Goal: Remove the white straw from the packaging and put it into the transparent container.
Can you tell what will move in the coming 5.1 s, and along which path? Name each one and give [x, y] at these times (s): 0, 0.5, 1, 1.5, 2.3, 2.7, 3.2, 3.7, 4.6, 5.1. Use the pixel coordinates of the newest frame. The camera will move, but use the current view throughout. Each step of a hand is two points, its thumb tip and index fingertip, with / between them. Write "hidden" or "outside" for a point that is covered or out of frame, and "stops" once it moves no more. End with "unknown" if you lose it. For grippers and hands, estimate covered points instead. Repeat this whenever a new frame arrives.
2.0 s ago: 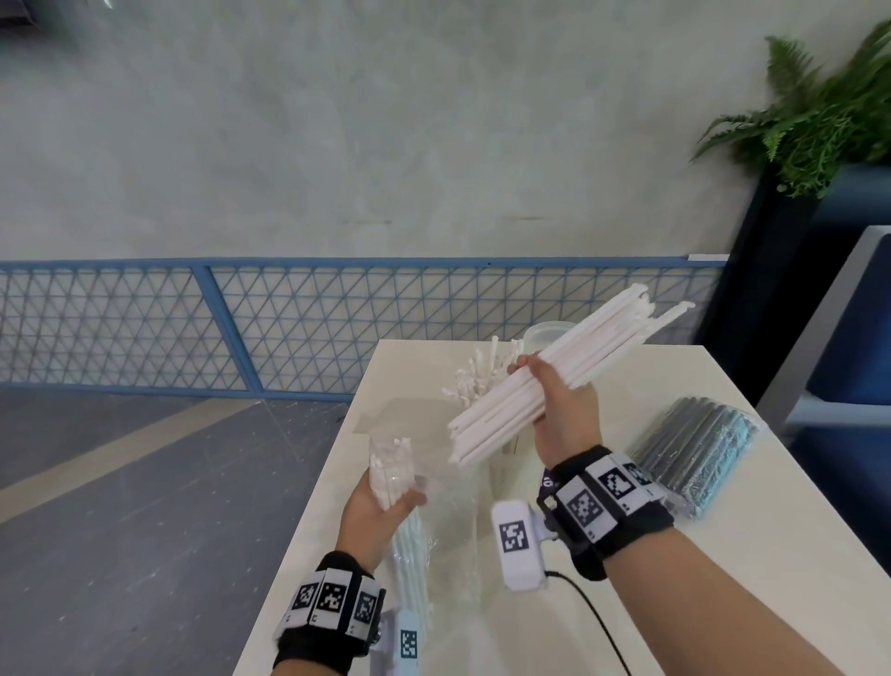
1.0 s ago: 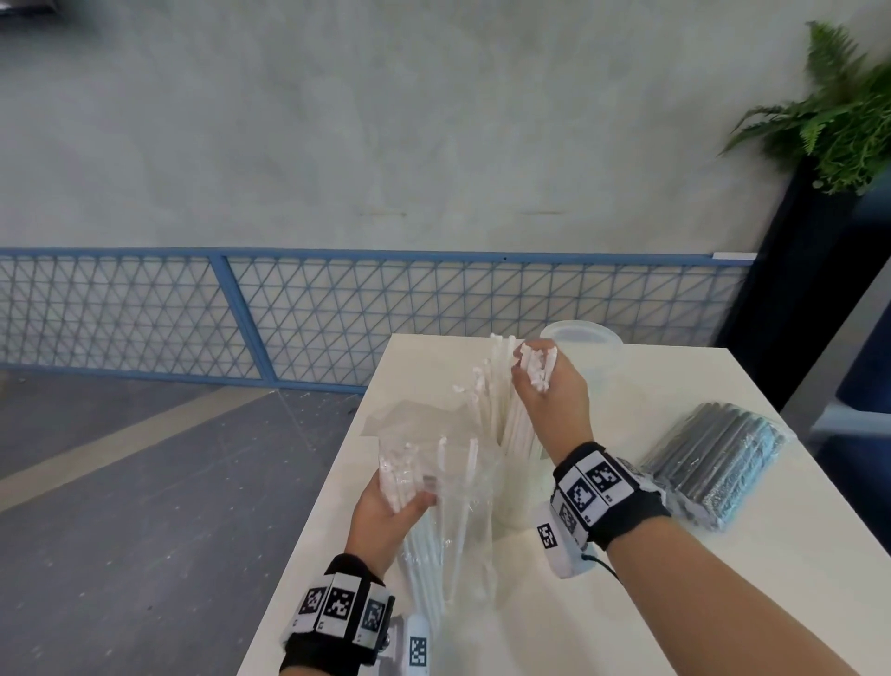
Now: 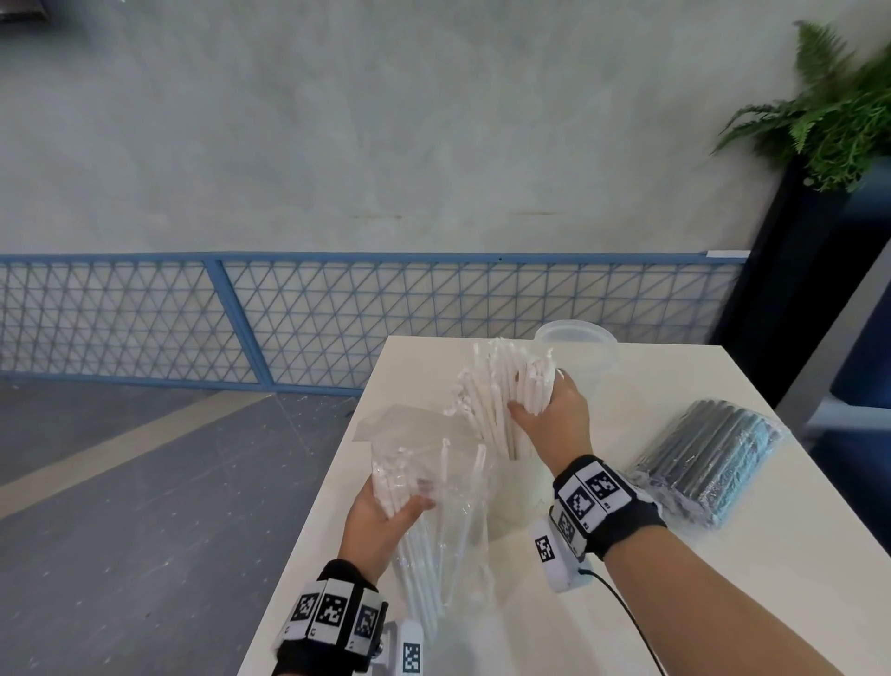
bunch of white wrapped straws: [415, 537] [418, 540] [421, 546] [433, 538] [476, 517] [478, 503] [520, 440] [545, 360] hidden hidden
clear plastic bag for white straws: [434, 513] [440, 519] [434, 528] [434, 549] [461, 550] [467, 544] [458, 540] [451, 500] [441, 497] [433, 535]
left hand: [432, 499]/[424, 483] [436, 503]/[422, 480] [442, 518]/[425, 471] [466, 581]/[410, 447] [457, 517]/[465, 505] [441, 521]/[456, 503] [432, 506]/[450, 516] [428, 504]/[414, 469] [404, 503]/[342, 458] [401, 511]/[390, 536]
right hand: [513, 401]/[536, 371] [497, 434]/[489, 429] [456, 475]/[455, 440] [428, 538]/[437, 472] [449, 483]/[461, 485] [450, 486]/[466, 474] [506, 408]/[498, 426] [520, 333]/[529, 336] [536, 523]/[550, 508] [516, 555]/[524, 524]

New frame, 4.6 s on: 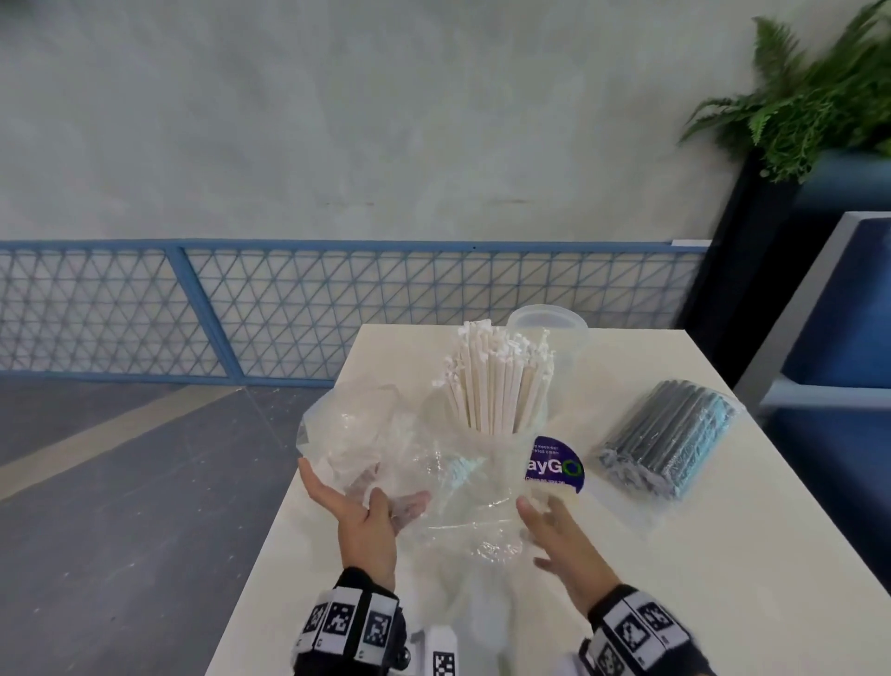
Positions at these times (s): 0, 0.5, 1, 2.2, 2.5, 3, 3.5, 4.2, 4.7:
clear plastic bag for white straws: [415, 477] [408, 515] [391, 544] [409, 587] [406, 588] [419, 561] stops
left hand: [378, 485]/[314, 441] [376, 493]/[365, 519] [314, 511]/[328, 524] [378, 645]/[367, 530] [361, 608]/[323, 525] [426, 499]/[379, 401] [487, 441]/[478, 402] [508, 373]/[485, 299] [493, 367]/[487, 307]
right hand: [509, 499]/[523, 485] [490, 531]/[498, 502] [446, 576]/[468, 503] [468, 671]/[458, 541] [475, 661]/[474, 540] [475, 519]/[508, 480] [488, 423]/[522, 341] [478, 360]/[511, 297] [498, 360]/[491, 319]

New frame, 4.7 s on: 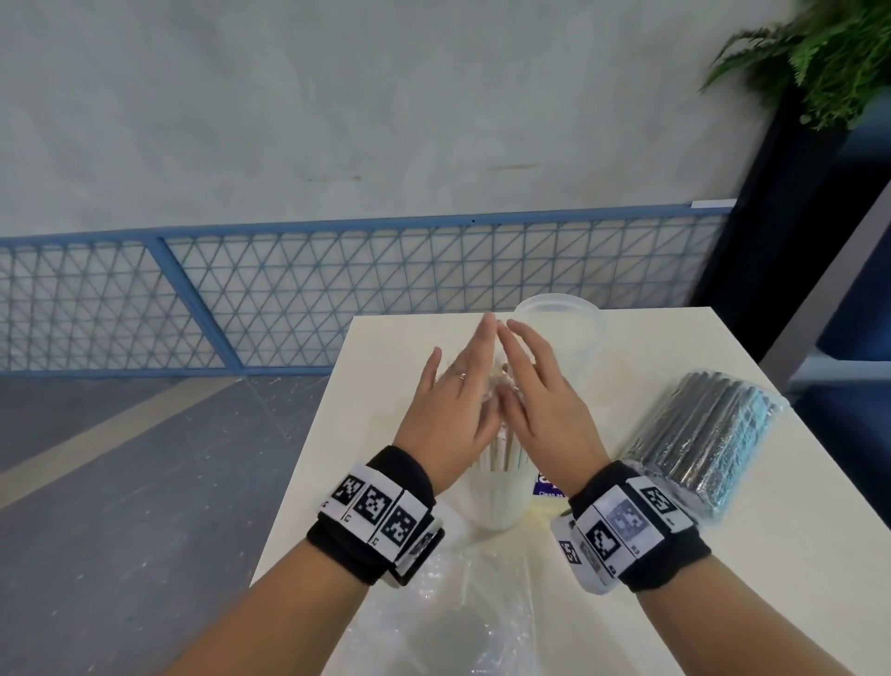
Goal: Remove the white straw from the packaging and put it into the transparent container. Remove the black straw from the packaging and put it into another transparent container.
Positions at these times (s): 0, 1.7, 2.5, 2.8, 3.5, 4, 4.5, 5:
transparent plastic container: [562, 334] hidden hidden hidden [631, 450] stops
plastic pack of black straws: [706, 440] [706, 440] [706, 440] [706, 440] [706, 440] [722, 434] [760, 468] outside

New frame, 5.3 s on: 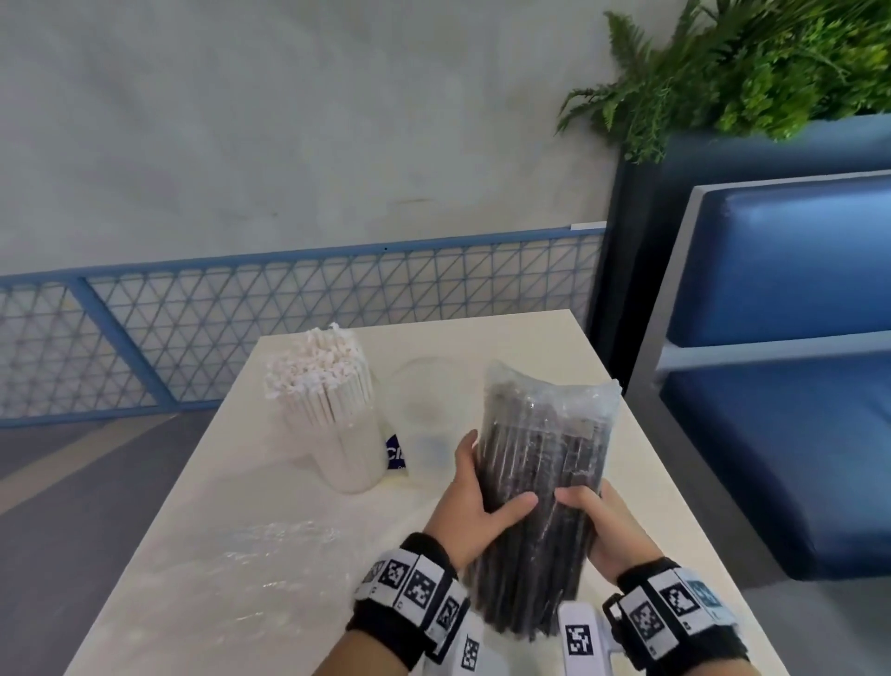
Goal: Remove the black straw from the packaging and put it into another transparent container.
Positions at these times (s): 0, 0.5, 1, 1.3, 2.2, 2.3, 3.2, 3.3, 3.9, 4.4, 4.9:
plastic pack of black straws: [540, 502] [462, 531] [463, 533] [463, 533] [469, 541] [470, 540] [439, 494] [410, 469] [307, 505] [303, 508] [314, 495]
left hand: [540, 497]/[493, 431] [483, 518]/[433, 452] [482, 513]/[433, 457] [483, 510]/[435, 456] [491, 517]/[449, 465] [494, 514]/[453, 465] [453, 485]/[421, 425] [426, 464]/[392, 403] [323, 533]/[291, 456] [331, 507]/[298, 445] [335, 494]/[310, 436]
right hand: [553, 498]/[532, 467] [504, 464]/[511, 436] [532, 444]/[524, 450] [515, 441]/[536, 430] [483, 445]/[486, 445] [483, 437]/[485, 437] [469, 355]/[462, 353] [438, 349]/[428, 345] [299, 459]/[312, 432] [310, 430]/[307, 429] [329, 386]/[332, 389]

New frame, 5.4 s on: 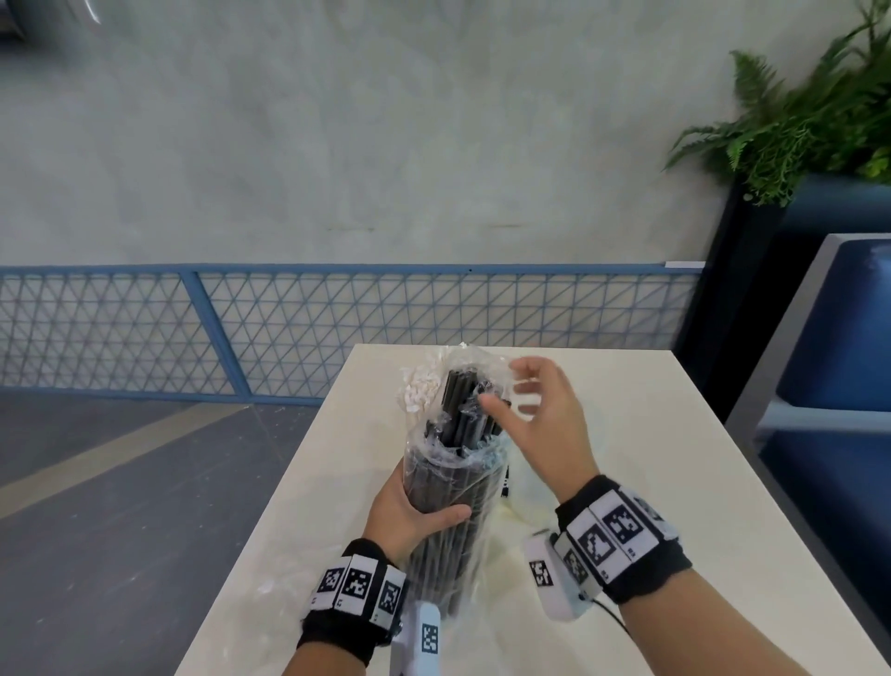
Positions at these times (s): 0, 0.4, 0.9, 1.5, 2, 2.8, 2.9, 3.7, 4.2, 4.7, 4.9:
plastic pack of black straws: [451, 509] [456, 512] [455, 519] [456, 516] [458, 516] [463, 511] [458, 510] [464, 508] [455, 522] stops
bunch of black wrapped straws: hidden [485, 421] [495, 397] [517, 385] [534, 377] [652, 355] [664, 356] [567, 421] [580, 422] stops
bunch of black wrapped straws: hidden hidden hidden hidden hidden hidden hidden hidden [451, 423] [457, 445] [464, 437]
left hand: [475, 512]/[440, 457] [480, 503]/[447, 433] [463, 482]/[440, 431] [463, 480]/[442, 427] [463, 479]/[448, 428] [462, 467]/[444, 425] [459, 464]/[440, 426] [461, 468]/[443, 424] [466, 506]/[443, 442] [471, 531]/[453, 458] [457, 510]/[450, 479]
right hand: [482, 396]/[508, 366] [451, 439]/[476, 411] [471, 387]/[484, 371] [481, 391]/[489, 385] [481, 406]/[490, 402] [610, 341]/[613, 345] [619, 339]/[624, 345] [545, 382]/[578, 363] [455, 464]/[452, 416] [431, 502]/[442, 472] [427, 469]/[443, 448]

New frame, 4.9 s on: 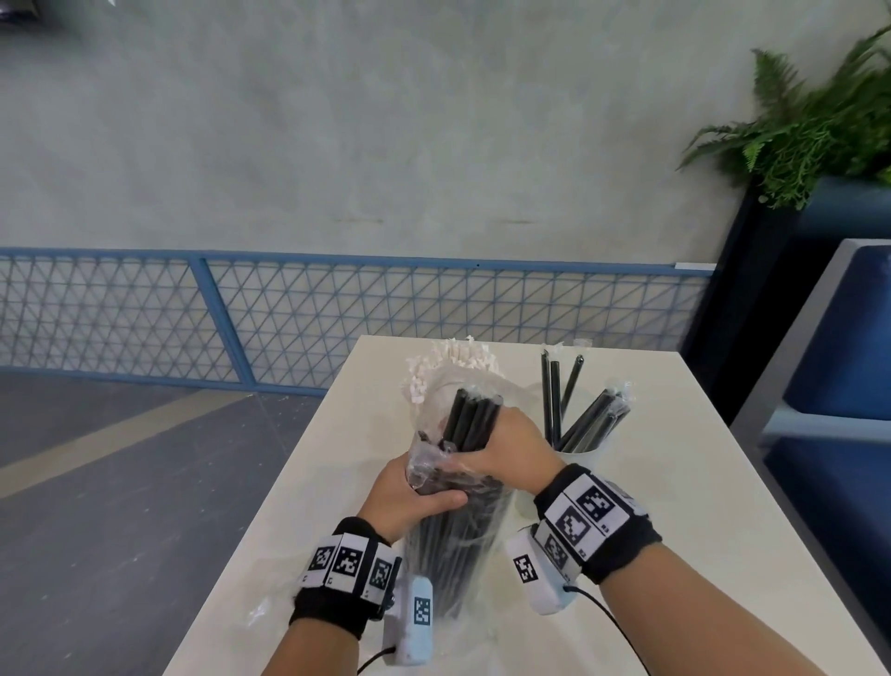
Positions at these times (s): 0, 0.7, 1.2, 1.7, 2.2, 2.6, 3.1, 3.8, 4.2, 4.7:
plastic pack of black straws: [455, 518] [458, 518] [463, 510] [462, 518] [461, 524] [455, 528] [460, 536] [469, 517] [467, 518] [468, 531]
bunch of black wrapped straws: [469, 429] [491, 387] [505, 385] [522, 362] [553, 349] [573, 345] [540, 367] [586, 346] [556, 404] [571, 420]
left hand: [460, 503]/[453, 471] [457, 485]/[450, 475] [458, 436]/[457, 418] [448, 430]/[449, 416] [443, 438]/[445, 425] [472, 485]/[444, 431] [466, 480]/[444, 452] [471, 457]/[445, 429] [462, 467]/[445, 436] [479, 510]/[457, 438]
right hand: [431, 460]/[447, 440] [463, 447]/[472, 389] [463, 423]/[468, 410] [475, 389]/[484, 370] [504, 356]/[509, 351] [544, 322]/[541, 330] [482, 381]/[493, 378] [550, 354]/[565, 347] [537, 371]/[569, 350] [459, 456]/[460, 427]

